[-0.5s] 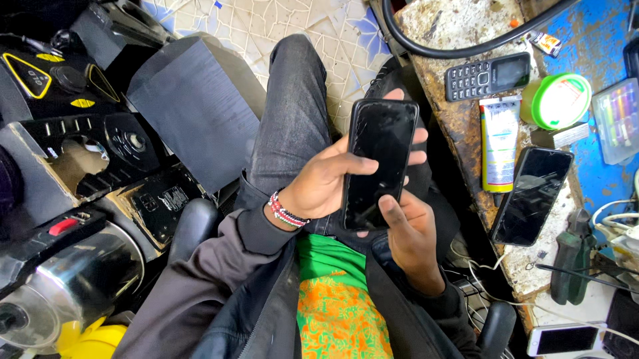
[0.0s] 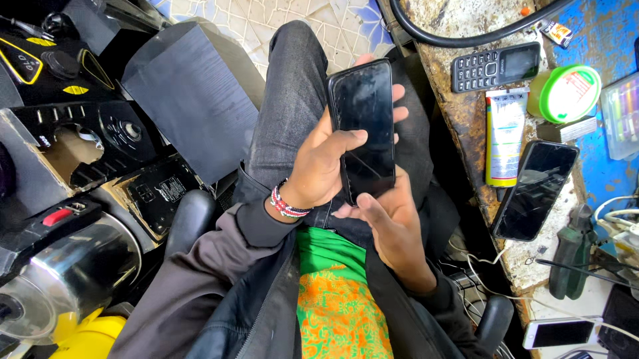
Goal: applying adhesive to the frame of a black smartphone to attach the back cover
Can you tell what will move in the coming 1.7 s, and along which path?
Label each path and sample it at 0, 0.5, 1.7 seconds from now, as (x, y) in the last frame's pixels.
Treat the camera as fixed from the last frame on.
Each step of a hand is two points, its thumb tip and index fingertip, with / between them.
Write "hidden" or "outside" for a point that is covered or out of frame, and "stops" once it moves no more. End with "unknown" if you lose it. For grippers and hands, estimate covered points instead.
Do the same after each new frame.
black smartphone with cracked screen: (363, 132) (361, 128) (334, 120)
left hand: (366, 136)/(369, 70) (364, 135)/(358, 64) (343, 107)/(359, 78)
right hand: (361, 196)/(371, 169) (345, 197)/(372, 160) (394, 183)/(372, 169)

